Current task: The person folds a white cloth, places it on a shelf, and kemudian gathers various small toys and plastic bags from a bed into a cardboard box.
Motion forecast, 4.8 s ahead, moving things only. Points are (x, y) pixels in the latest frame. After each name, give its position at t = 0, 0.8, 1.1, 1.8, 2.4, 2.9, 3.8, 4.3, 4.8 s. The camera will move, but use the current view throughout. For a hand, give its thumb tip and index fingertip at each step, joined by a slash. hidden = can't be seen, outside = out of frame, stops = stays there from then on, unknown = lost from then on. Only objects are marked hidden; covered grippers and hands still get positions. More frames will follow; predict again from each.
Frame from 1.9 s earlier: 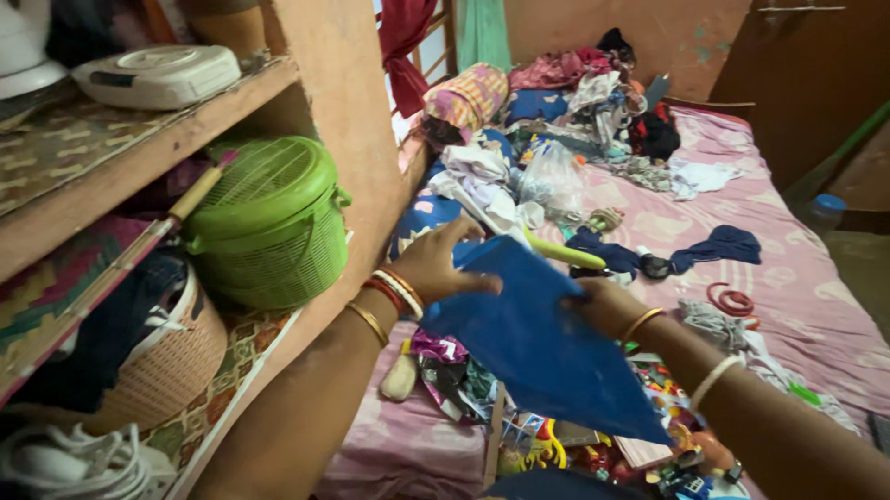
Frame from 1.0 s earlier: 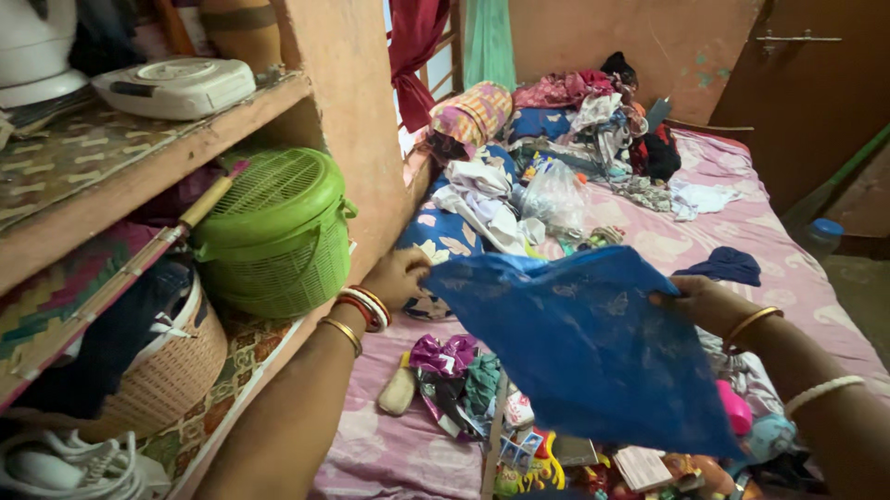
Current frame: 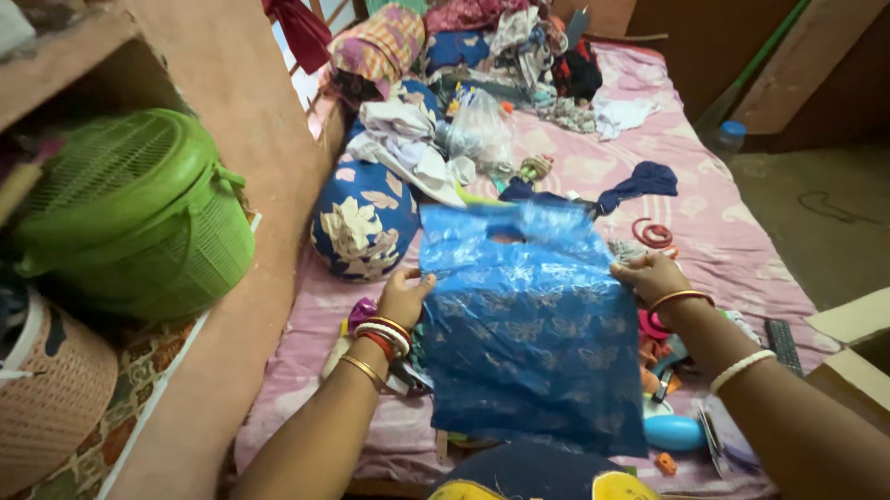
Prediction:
blue plastic bag with butterfly print: (528, 331) (503, 346) (496, 363) (501, 339) (471, 319) (470, 319) (494, 292) (467, 325) (477, 331)
left hand: (432, 276)/(419, 273) (430, 305)/(423, 298) (473, 318)/(467, 315) (419, 320)/(426, 316) (425, 317)/(426, 309) (415, 328)/(414, 299) (441, 309)/(389, 262) (438, 314)/(448, 308) (423, 315)/(438, 307)
right hand: (614, 270)/(620, 284) (610, 319)/(610, 318) (532, 342)/(531, 296) (547, 302)/(540, 299) (536, 327)/(543, 293) (545, 313)/(548, 298) (503, 292)/(504, 281) (498, 308)/(491, 309) (525, 303)/(511, 293)

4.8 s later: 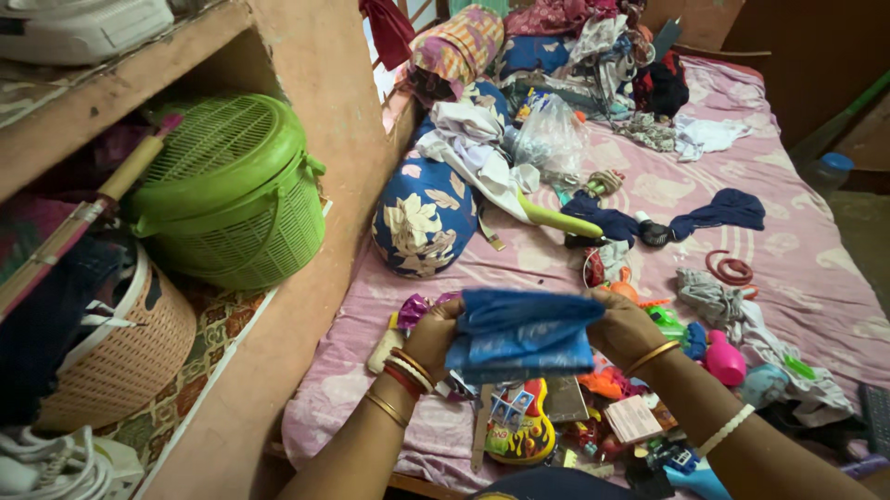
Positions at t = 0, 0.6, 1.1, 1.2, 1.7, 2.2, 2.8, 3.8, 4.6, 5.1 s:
blue plastic bag with butterfly print: (524, 333) (498, 348) (438, 429) (423, 437) (411, 429) (408, 437) (402, 424) (414, 421) stops
purple and black James & Harper plastic bag: (420, 311) (420, 311) (420, 311) (420, 311) (420, 311) (420, 311) (420, 311) (432, 290) (526, 281) (545, 258)
left hand: (471, 310)/(488, 304) (431, 319)/(440, 303) (412, 420)/(401, 394) (404, 427)/(393, 395) (458, 431)/(434, 400) (455, 441)/(431, 407) (439, 423)/(423, 385) (401, 383)/(389, 351) (486, 232)/(485, 231) (462, 214)/(452, 217)
right hand: (576, 311)/(563, 300) (524, 344)/(520, 344) (481, 437)/(491, 396) (486, 433)/(494, 391) (507, 419)/(508, 391) (490, 426)/(467, 398) (478, 429)/(468, 416) (469, 327)/(472, 328) (557, 269)/(537, 244) (665, 222)/(655, 231)

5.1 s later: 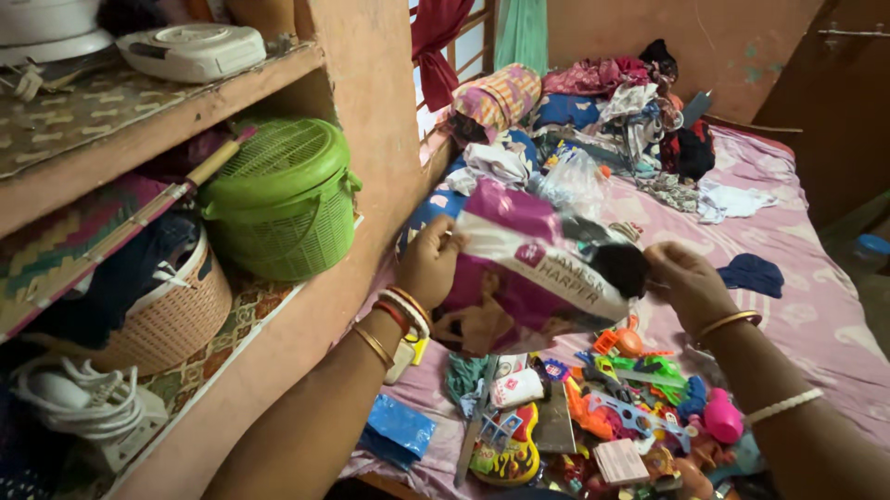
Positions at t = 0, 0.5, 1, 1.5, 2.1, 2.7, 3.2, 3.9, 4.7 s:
purple and black James & Harper plastic bag: (531, 275) (494, 293) (500, 316) (514, 354) (542, 366) (530, 375) (550, 375) (570, 364) (503, 324)
left hand: (467, 235)/(459, 237) (408, 251)/(415, 250) (441, 327)/(444, 309) (471, 347)/(465, 334) (517, 374)/(503, 358) (466, 385)/(458, 390) (469, 353)/(465, 350) (569, 324)/(556, 296) (391, 263)/(398, 277)
right hand: (644, 262)/(637, 270) (592, 307)/(582, 312) (576, 318)/(567, 326) (570, 360)/(568, 348) (619, 357)/(606, 352) (604, 336)/(603, 341) (621, 322)/(613, 310) (559, 297)/(561, 301) (605, 270)/(598, 276)

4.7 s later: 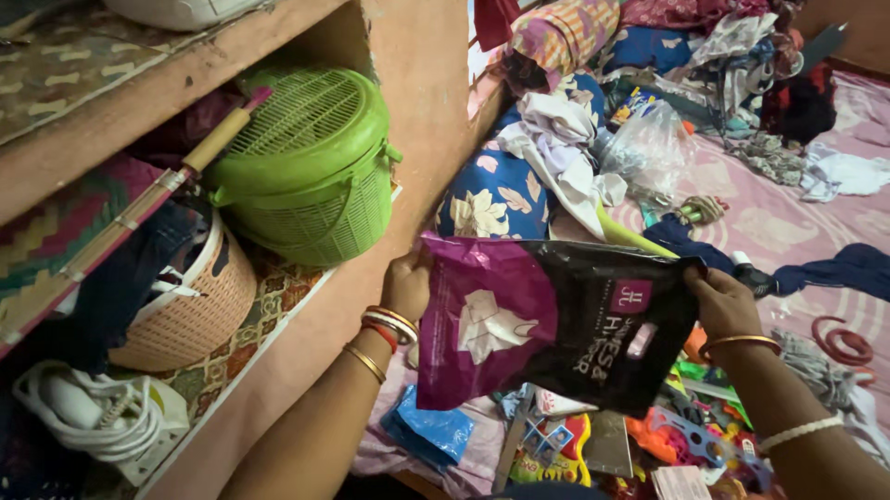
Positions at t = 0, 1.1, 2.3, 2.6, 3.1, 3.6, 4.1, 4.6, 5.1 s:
purple and black James & Harper plastic bag: (553, 324) (548, 330) (562, 349) (559, 365) (575, 344) (607, 330) (604, 332) (577, 307) (609, 288)
left hand: (426, 249)/(433, 263) (428, 245)/(425, 249) (488, 309)/(486, 296) (498, 313)/(490, 303) (548, 353)/(521, 284) (467, 319)/(463, 314) (531, 348)/(525, 305) (557, 304)/(560, 299) (543, 282)/(552, 273)
right hand: (689, 270)/(678, 275) (707, 293)/(701, 295) (642, 281)/(650, 295) (689, 284)/(710, 264) (591, 308)/(592, 287) (757, 273)/(755, 275) (664, 289)/(671, 294) (693, 355)/(679, 340) (638, 321)/(634, 315)

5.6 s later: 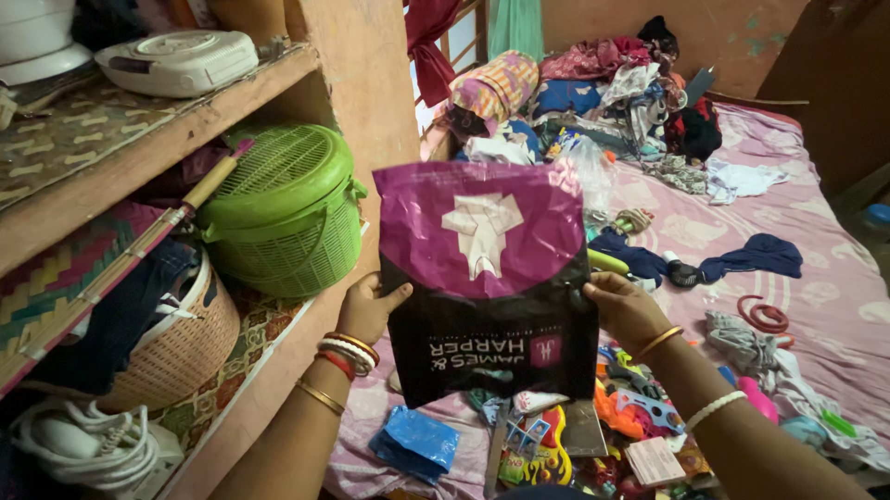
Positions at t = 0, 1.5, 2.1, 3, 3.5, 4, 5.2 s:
purple and black James & Harper plastic bag: (487, 285) (511, 351) (553, 309) (531, 344) (526, 353) (522, 331) (537, 368)
left hand: (409, 287)/(406, 284) (511, 307)/(504, 299) (507, 332)/(510, 319) (487, 336)/(483, 303) (479, 308)/(476, 297) (455, 289)/(445, 286) (509, 329)/(514, 328)
right hand: (589, 280)/(580, 283) (563, 344)/(559, 315) (595, 297)/(584, 289) (592, 334)/(589, 301) (596, 311)/(591, 313) (571, 337)/(566, 315) (561, 358)/(548, 331)

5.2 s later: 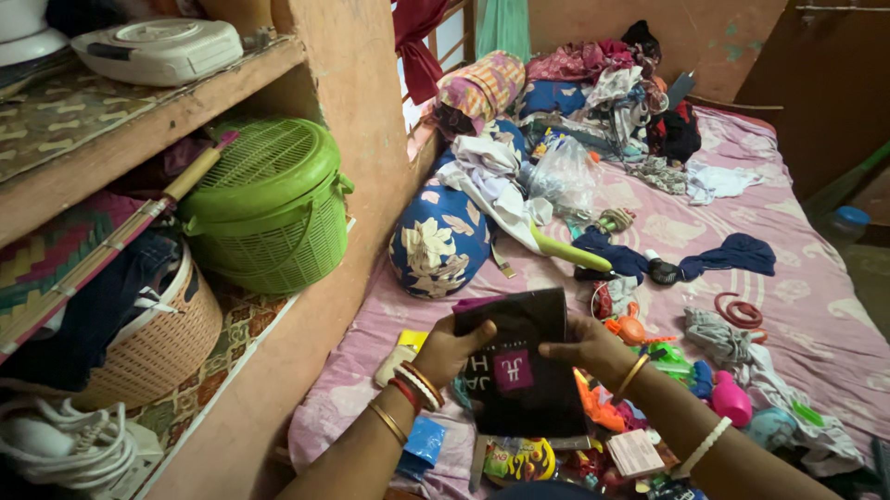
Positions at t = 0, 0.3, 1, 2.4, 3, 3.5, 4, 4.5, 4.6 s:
purple and black James & Harper plastic bag: (519, 364) (521, 346) (513, 322) (450, 336) (436, 396) (415, 451) (422, 482) (404, 479) (406, 462)
left hand: (491, 326)/(496, 325) (485, 341)/(491, 338) (465, 322)/(480, 308) (449, 311)/(485, 301) (414, 383)/(428, 377) (417, 435)/(417, 430) (425, 451)/(429, 447) (403, 464)/(400, 448) (397, 452)/(394, 439)
right hand: (542, 355)/(529, 329) (549, 329)/(541, 316) (549, 337)/(535, 323) (460, 340)/(459, 296) (447, 405)/(460, 373) (502, 436)/(505, 433) (580, 458)/(582, 457) (564, 446)/(555, 432) (557, 436)/(547, 425)

